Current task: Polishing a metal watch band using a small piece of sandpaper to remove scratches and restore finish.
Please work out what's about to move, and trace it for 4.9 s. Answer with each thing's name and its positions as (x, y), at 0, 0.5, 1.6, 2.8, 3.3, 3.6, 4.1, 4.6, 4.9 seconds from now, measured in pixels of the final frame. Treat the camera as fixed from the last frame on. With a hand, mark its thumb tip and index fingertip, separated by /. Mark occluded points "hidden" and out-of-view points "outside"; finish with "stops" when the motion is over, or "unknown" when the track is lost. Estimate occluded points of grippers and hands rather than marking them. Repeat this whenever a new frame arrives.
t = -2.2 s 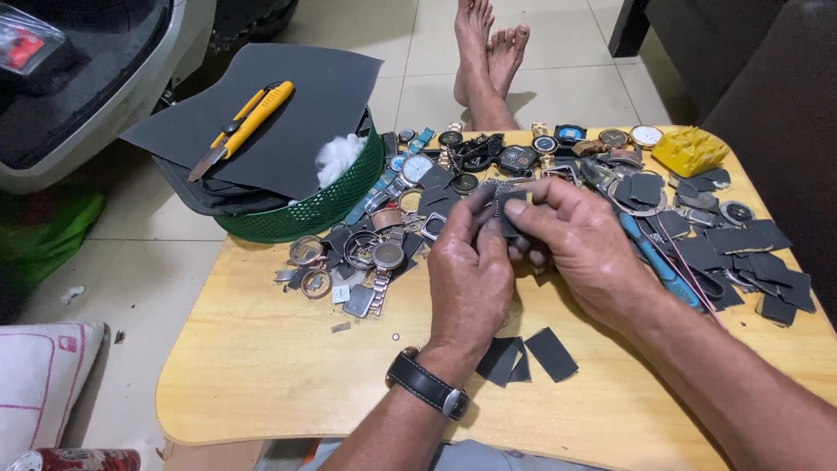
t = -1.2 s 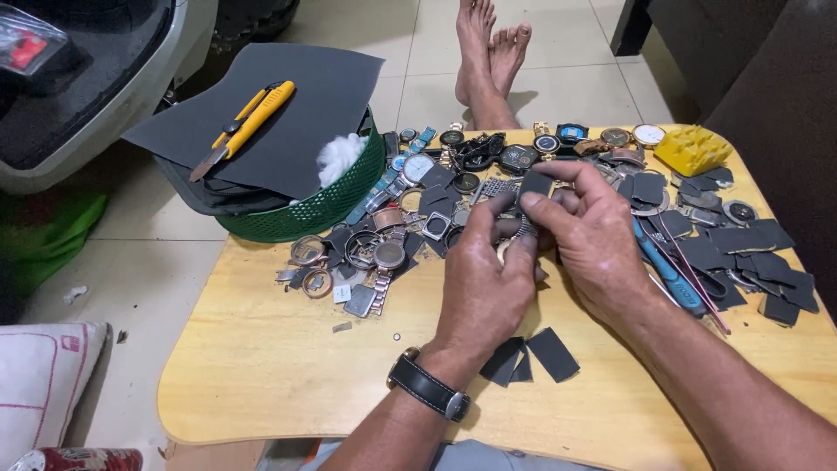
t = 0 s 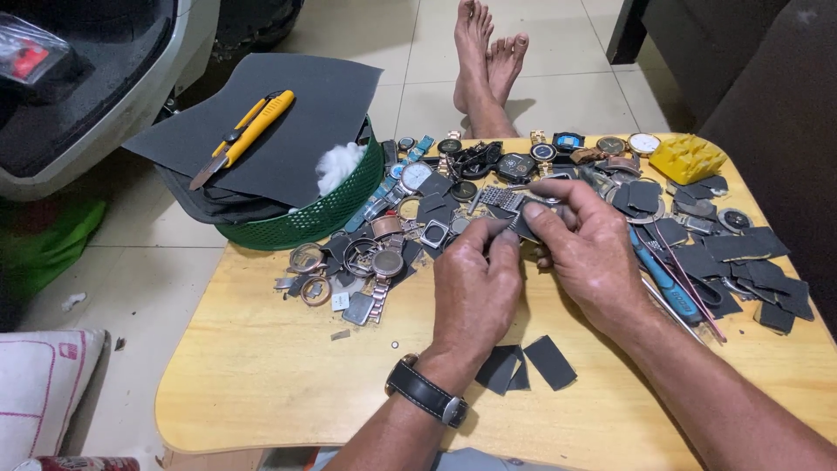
watch with silver link band: (515, 225) (512, 236) (523, 235) (532, 238) (524, 234) (524, 235) (537, 236) (525, 236) (525, 238)
small dark sandpaper piece: (526, 224) (521, 218) (535, 220) (539, 227) (533, 242) (535, 234) (544, 213) (533, 238) (534, 241)
left hand: (501, 238)/(517, 232) (500, 245)/(522, 213) (516, 246)/(516, 229) (519, 249)/(533, 245) (512, 240)/(530, 237) (514, 242)/(532, 238) (521, 243)/(537, 242) (514, 242)/(532, 239) (520, 244)/(537, 245)
right hand: (532, 211)/(531, 187) (520, 215)/(525, 196) (537, 200)/(546, 182) (538, 206)/(549, 186) (526, 211)/(542, 179) (528, 210)/(546, 181) (549, 198)/(557, 180) (523, 212)/(545, 180) (525, 210)/(548, 178)

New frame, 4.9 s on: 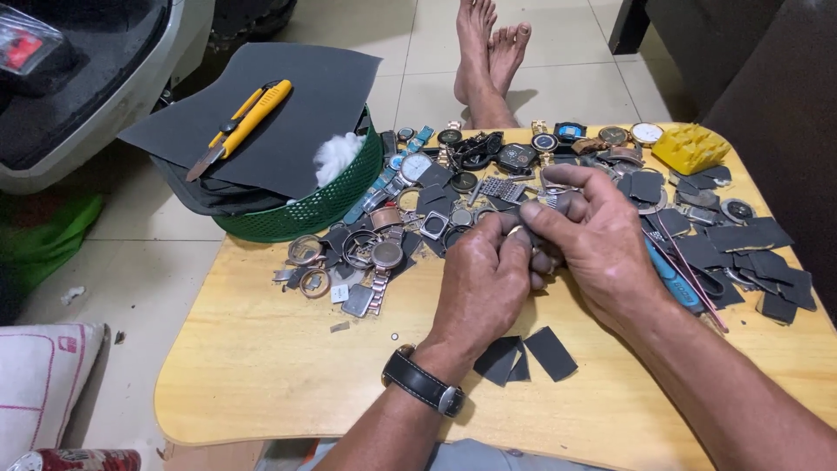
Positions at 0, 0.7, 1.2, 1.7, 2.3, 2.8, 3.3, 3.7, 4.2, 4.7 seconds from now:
watch with silver link band: (526, 230) (537, 231) (533, 231) (529, 228) (532, 229) (546, 233) (530, 232) stops
small dark sandpaper piece: (535, 233) (545, 213) (542, 227) (539, 228) (542, 224) (554, 207) (538, 231) (564, 188) (548, 218) (551, 219)
right hand: (526, 202)/(549, 169) (542, 192)/(555, 176) (535, 201)/(554, 177) (529, 203)/(547, 176) (534, 202)/(556, 178) (556, 189)/(571, 174) (528, 205)/(555, 173) (547, 192)/(564, 167) (545, 192)/(553, 183) (548, 194)/(562, 178)

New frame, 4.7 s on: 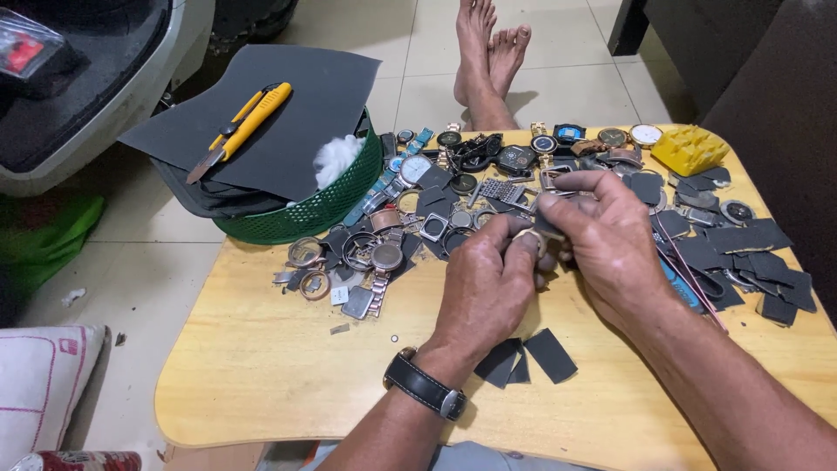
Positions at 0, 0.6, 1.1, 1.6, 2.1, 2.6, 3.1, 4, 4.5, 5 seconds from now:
small dark sandpaper piece: (549, 221) (557, 197) (540, 233) (541, 231) (557, 194) (545, 230) (539, 235) (555, 202) (551, 226) (545, 230)
left hand: (523, 242)/(541, 241) (525, 241)/(542, 242) (520, 239)/(540, 238) (520, 238)/(534, 237) (524, 238)/(539, 237) (521, 238)/(539, 237) (520, 237)/(538, 235) (528, 239)/(541, 244) (544, 251)/(547, 243) (531, 250)/(543, 234)
right hand: (546, 196)/(560, 180) (549, 197)/(560, 180) (532, 211)/(541, 183) (535, 208)/(543, 183) (544, 200)/(552, 178) (537, 209)/(549, 178) (525, 210)/(542, 177) (542, 204)/(551, 184) stops

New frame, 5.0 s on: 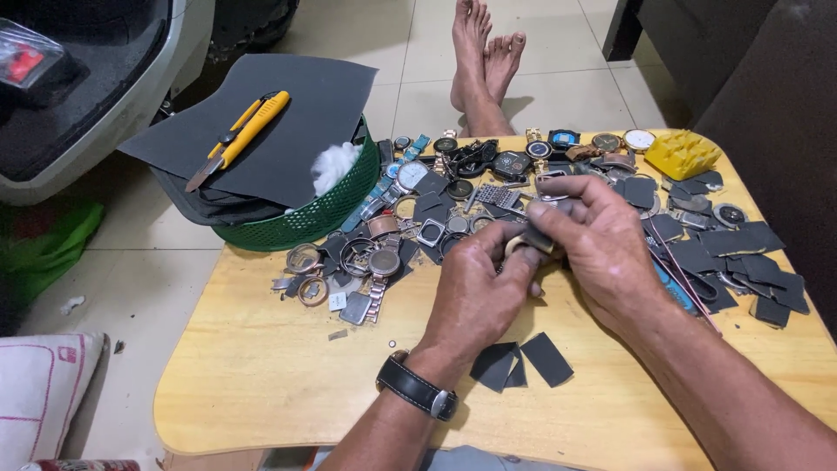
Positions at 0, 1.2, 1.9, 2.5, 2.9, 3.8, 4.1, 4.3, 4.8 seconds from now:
watch with silver link band: (522, 242) (533, 239) (520, 239) (500, 226) (483, 217) (480, 211) (484, 205) (485, 207) (508, 225)
small dark sandpaper piece: (539, 235) (543, 215) (532, 217) (503, 205) (501, 223) (503, 225) (503, 218) (504, 222) (508, 203)
left hand: (525, 255)/(537, 240) (530, 257)/(541, 240) (522, 251)/(530, 239) (499, 238)/(507, 224) (486, 233)/(502, 227) (486, 232)/(505, 227) (491, 237)/(509, 230) stops
right hand: (539, 204)/(550, 186) (547, 196)/(557, 183) (524, 195)/(530, 186) (488, 187)/(493, 176) (486, 200)/(479, 189) (489, 202)/(488, 188) (491, 194)/(494, 179) (485, 199)/(489, 179) (505, 183)/(508, 173)

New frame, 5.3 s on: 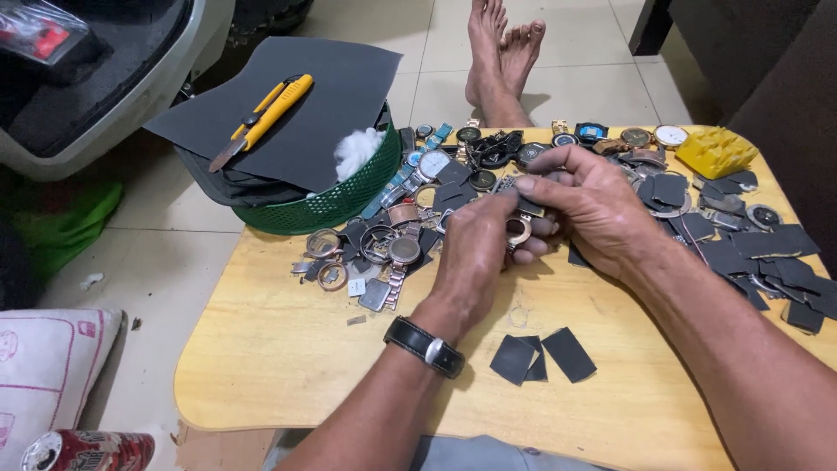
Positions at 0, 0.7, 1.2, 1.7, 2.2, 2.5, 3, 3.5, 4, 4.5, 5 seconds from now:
watch with silver link band: (521, 224) (526, 210) (523, 210) (530, 201) (542, 203) (540, 203) (533, 205) (525, 204) (538, 200) (528, 217) (525, 217)
small dark sandpaper piece: (531, 203) (536, 185) (532, 199) (542, 199) (552, 183) (553, 186) (550, 199) (535, 202) (546, 180) (539, 202) (531, 207)
left hand: (507, 194)/(531, 205) (531, 227)/(537, 200) (528, 220)/(537, 197) (534, 207)/(545, 187) (544, 217)/(555, 195) (545, 214)/(565, 195) (543, 212)/(557, 193) (529, 215)/(538, 194) (537, 217)/(539, 198) (530, 220)/(538, 200) (525, 222)/(536, 196)
right hand: (526, 177)/(533, 161) (529, 170)/(534, 155) (522, 176)/(528, 162) (538, 174)/(546, 153) (552, 161)/(558, 151) (553, 164)/(560, 150) (549, 163)/(560, 150) (530, 178)/(548, 154) (549, 161)/(557, 151) (534, 177)/(548, 156) (518, 185)/(538, 158)

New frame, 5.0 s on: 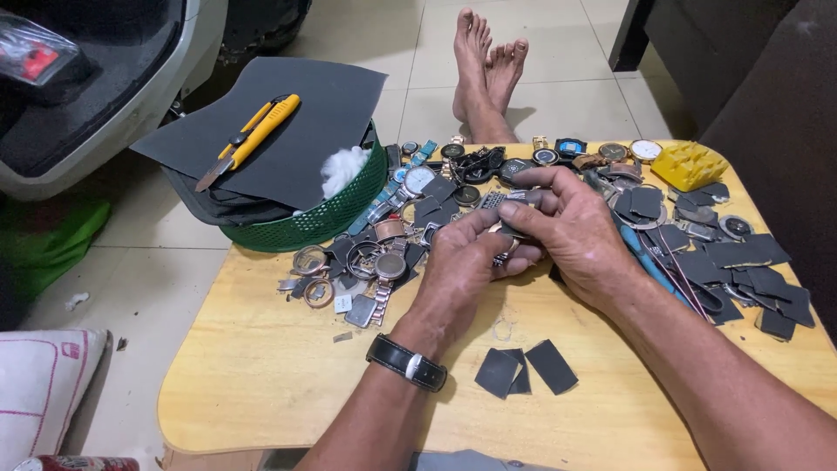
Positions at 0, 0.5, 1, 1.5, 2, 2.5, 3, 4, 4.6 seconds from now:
watch with silver link band: (507, 235) (512, 234) (514, 224) (509, 226) (516, 216) (502, 220) (512, 220) (504, 212) (515, 221)
small dark sandpaper piece: (513, 226) (519, 215) (521, 207) (519, 221) (526, 201) (506, 229) (518, 210) (516, 214) (528, 209)
left hand: (507, 241)/(518, 216) (511, 242)/(523, 220) (507, 232)/(521, 224) (504, 232)/(515, 229) (505, 230)/(517, 235) (483, 216)/(503, 225) (513, 227)/(527, 239) (496, 221)/(515, 211) (507, 235)/(516, 230)
right hand: (500, 206)/(519, 178) (513, 196)/(527, 177) (519, 188)/(529, 177) (509, 197)/(523, 174) (523, 187)/(533, 178) (494, 210)/(514, 177) (517, 188)/(525, 181) (512, 193)/(517, 182) (525, 190)/(527, 176)

